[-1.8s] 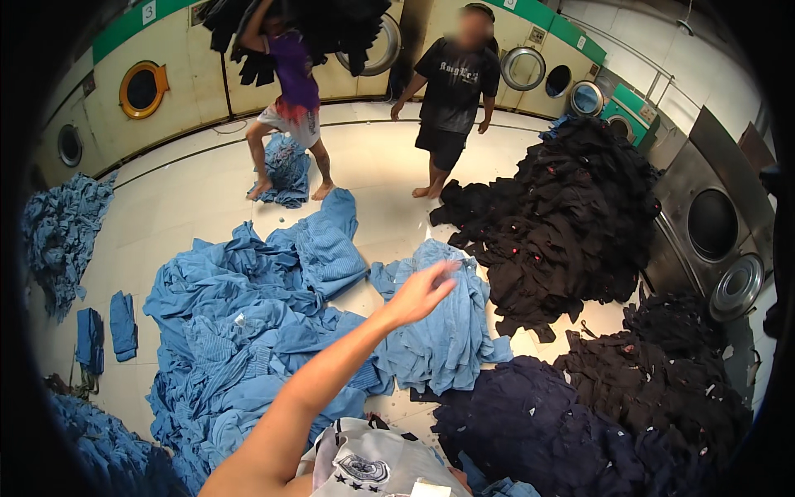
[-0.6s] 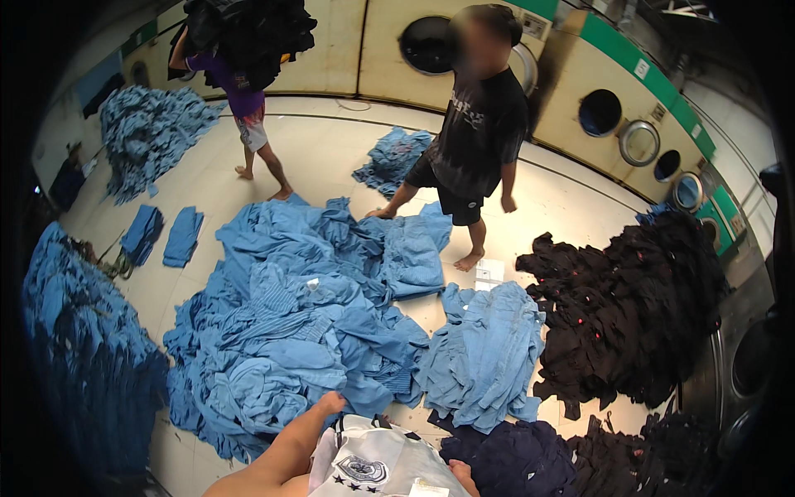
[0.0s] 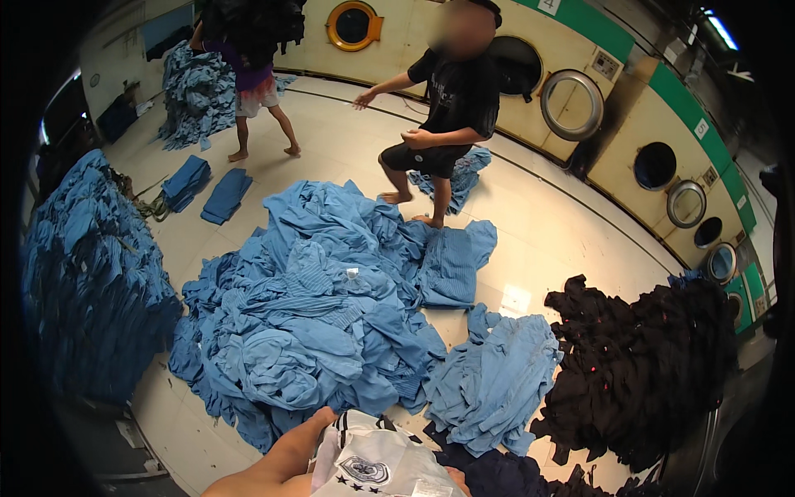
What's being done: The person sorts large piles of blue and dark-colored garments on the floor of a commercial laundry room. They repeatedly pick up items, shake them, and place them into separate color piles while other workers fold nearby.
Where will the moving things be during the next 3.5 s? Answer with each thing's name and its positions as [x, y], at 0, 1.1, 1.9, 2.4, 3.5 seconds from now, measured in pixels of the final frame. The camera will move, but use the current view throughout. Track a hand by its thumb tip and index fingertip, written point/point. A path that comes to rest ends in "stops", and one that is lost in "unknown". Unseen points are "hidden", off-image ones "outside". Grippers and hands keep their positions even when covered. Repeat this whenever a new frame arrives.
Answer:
left hand: [336, 417]/[332, 419] outside [286, 465]/[288, 465] [296, 472]/[298, 472] [293, 472]/[293, 473]
right hand: [451, 460]/[448, 459] [454, 480]/[451, 479] [415, 459]/[412, 458] stops

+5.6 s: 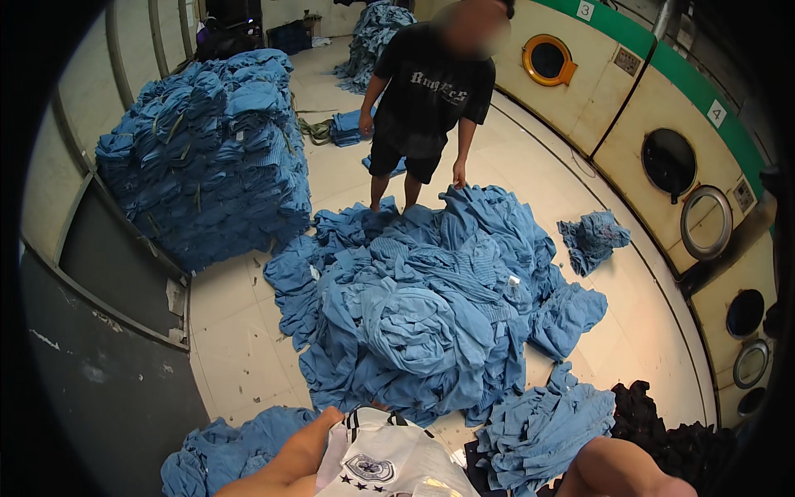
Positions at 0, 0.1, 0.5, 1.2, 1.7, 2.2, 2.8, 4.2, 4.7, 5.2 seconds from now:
left hand: [345, 414]/[340, 415] [341, 413]/[336, 415] [341, 396]/[340, 399] [381, 344]/[379, 316] [391, 329]/[389, 303] [317, 421]/[312, 423] [360, 416]/[355, 418] unknown

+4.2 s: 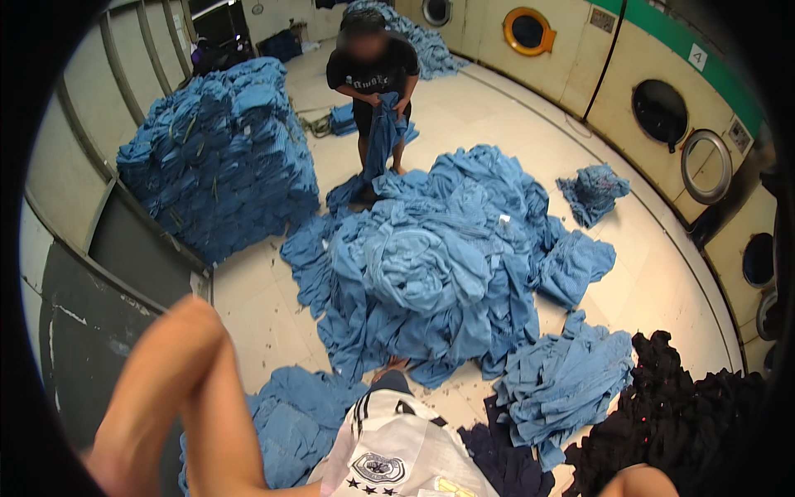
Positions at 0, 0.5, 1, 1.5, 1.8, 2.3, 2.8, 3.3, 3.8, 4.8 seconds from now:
light blue denim pants: hidden hidden outside outside outside outside [270, 486] [250, 468] [484, 457] [504, 384]

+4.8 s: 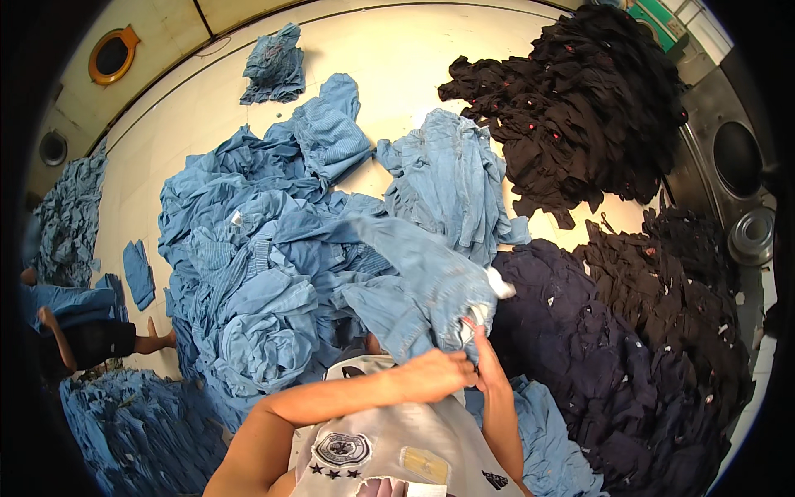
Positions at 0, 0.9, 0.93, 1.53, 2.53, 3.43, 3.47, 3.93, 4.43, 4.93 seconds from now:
light blue denim pants: [420, 286] [498, 93] [500, 99] [452, 186] [452, 186] [452, 186] [452, 186] hidden hidden hidden
left hand: [448, 383]/[469, 376] [352, 400]/[353, 402] [354, 404]/[355, 406] [313, 359]/[312, 356] [393, 333]/[389, 333] [522, 438]/[514, 436] [529, 442]/[520, 441] outside/[544, 493] [477, 487]/[478, 484] [402, 485]/[403, 481]
right hand: [474, 328]/[465, 328] [566, 84]/[567, 74] [560, 93]/[561, 84] [464, 402]/[463, 403] outside outside outside [499, 463]/[484, 467] outside outside/[291, 494]

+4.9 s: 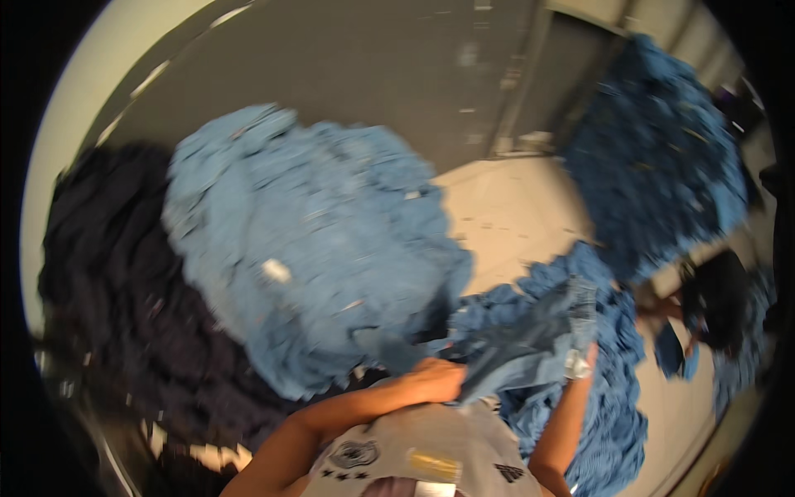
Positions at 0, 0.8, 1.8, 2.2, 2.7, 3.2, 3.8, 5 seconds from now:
light blue denim pants: [528, 350] [353, 389] [407, 392] [474, 394] [466, 368] [455, 364] [440, 368] [431, 379]
light blue denim pants: [286, 311] [286, 311] [376, 367] hidden hidden hidden hidden hidden
light blue denim pants: hidden [335, 252] [335, 252] [335, 252] [335, 252] [346, 246] [261, 211] [387, 348]
left hand: [454, 387]/[451, 380] [298, 303]/[293, 295] [332, 310]/[334, 292] [348, 242]/[337, 222] [347, 244]/[335, 215] [330, 250]/[324, 243] [170, 242]/[173, 233] [372, 440]/[384, 405]
right hand: [578, 335]/[570, 319] [394, 391]/[383, 373] [477, 407]/[483, 383] [506, 428]/[516, 418] [466, 388]/[475, 382] [461, 384]/[467, 378] [447, 386]/[454, 380] [434, 394]/[441, 373]

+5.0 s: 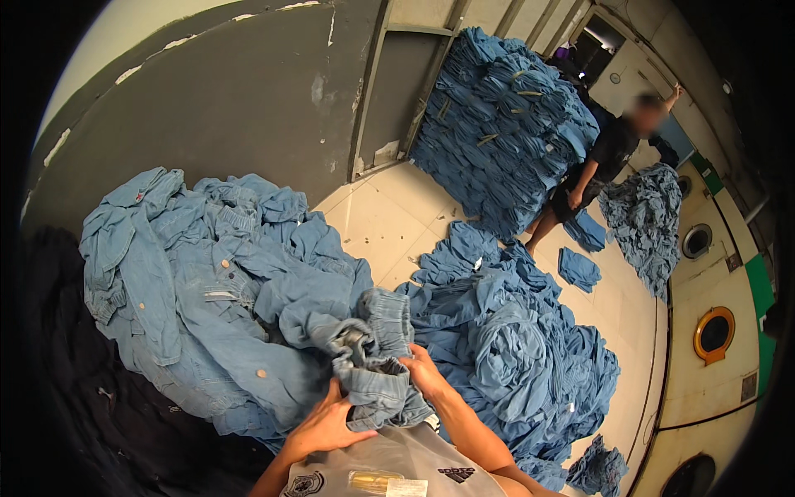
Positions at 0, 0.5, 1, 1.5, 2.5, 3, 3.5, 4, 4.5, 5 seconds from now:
light blue denim pants: [388, 348] [441, 318] [453, 302] [438, 286] [407, 354] [396, 353] [407, 339] [424, 327] [411, 331] [411, 340]
light blue denim pants: [335, 348] [377, 314] [400, 319] hidden hidden hidden hidden hidden hidden hidden
light blue denim pants: [205, 379] [205, 379] [205, 379] [205, 379] [205, 379] [205, 379] [260, 374] [200, 197] [238, 331] [245, 329]
left hand: [371, 430]/[362, 390] [449, 343]/[418, 297] [473, 345]/[474, 309] [450, 339]/[448, 321] [362, 360]/[351, 366] [198, 337]/[185, 357] [195, 364]/[198, 374] [73, 243]/[86, 214] [238, 373]/[244, 380] [241, 321]/[225, 297]
right hand: [396, 365]/[391, 349] [448, 326]/[436, 317] [476, 294]/[459, 309] [480, 273]/[476, 267] [431, 375]/[435, 368] [425, 374]/[433, 367] [437, 363]/[441, 355] [453, 337]/[451, 330] [442, 342]/[445, 336] [445, 354]/[445, 346]

